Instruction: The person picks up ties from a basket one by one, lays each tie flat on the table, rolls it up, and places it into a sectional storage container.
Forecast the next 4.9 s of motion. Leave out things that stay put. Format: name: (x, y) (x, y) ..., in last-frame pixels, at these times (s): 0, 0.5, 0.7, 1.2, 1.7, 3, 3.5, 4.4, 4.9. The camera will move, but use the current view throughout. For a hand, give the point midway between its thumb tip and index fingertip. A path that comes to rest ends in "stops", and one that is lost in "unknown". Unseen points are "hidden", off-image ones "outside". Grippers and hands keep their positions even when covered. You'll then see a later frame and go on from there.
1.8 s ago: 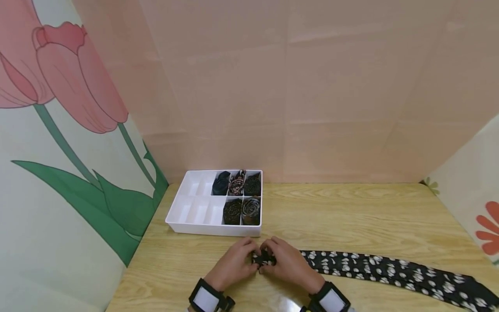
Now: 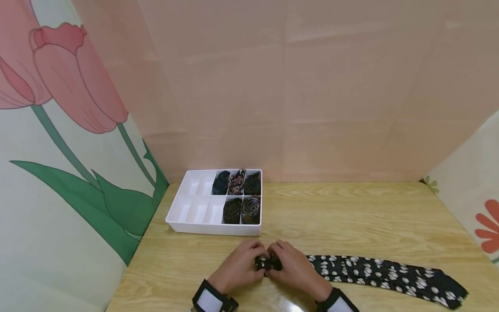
black tie with white floral pattern: (355, 270) (356, 270) (358, 269) (355, 271) (352, 272) (345, 274) (343, 274) (340, 275) (294, 273)
left hand: (277, 265) (284, 265) (287, 265) (290, 267) (293, 267) (297, 272) (299, 271) stops
right hand: (279, 264) (287, 263) (291, 264) (292, 265) (295, 266) (297, 268) stops

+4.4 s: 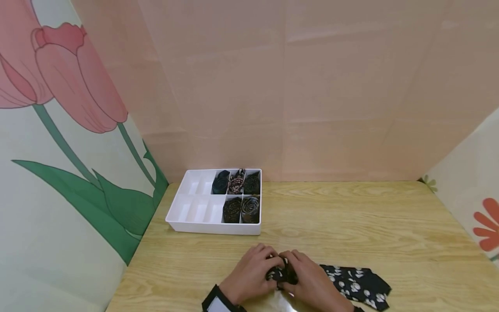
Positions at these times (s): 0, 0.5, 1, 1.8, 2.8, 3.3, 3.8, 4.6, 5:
black tie with white floral pattern: (331, 276) (287, 274) (285, 272) (286, 275) (286, 278) (287, 281) stops
left hand: (294, 275) (295, 273) (294, 273) (296, 276) (298, 278) (300, 276) (295, 277) (302, 278) (305, 280)
right hand: (293, 272) (292, 271) (296, 273) (297, 276) (299, 276) (299, 276) (304, 273) (304, 279) (304, 280)

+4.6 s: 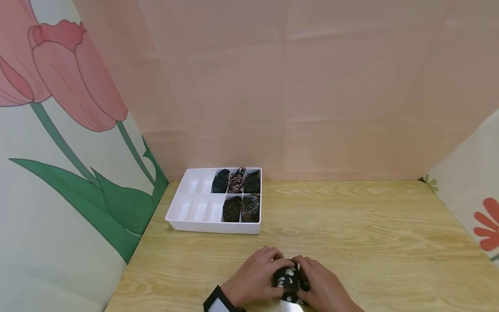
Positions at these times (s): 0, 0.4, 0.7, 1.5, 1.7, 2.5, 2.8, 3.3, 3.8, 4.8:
black tie with white floral pattern: (290, 279) (291, 281) (292, 283) (290, 272) (285, 265) (282, 261) (282, 261) (273, 248) (238, 215) (215, 203)
left hand: (302, 278) (305, 279) (307, 278) (301, 260) (298, 256) (298, 262) (298, 262) (287, 249) (254, 214) (228, 203)
right hand: (304, 278) (304, 279) (306, 280) (303, 266) (303, 262) (300, 259) (298, 265) (291, 247) (280, 217) (272, 214)

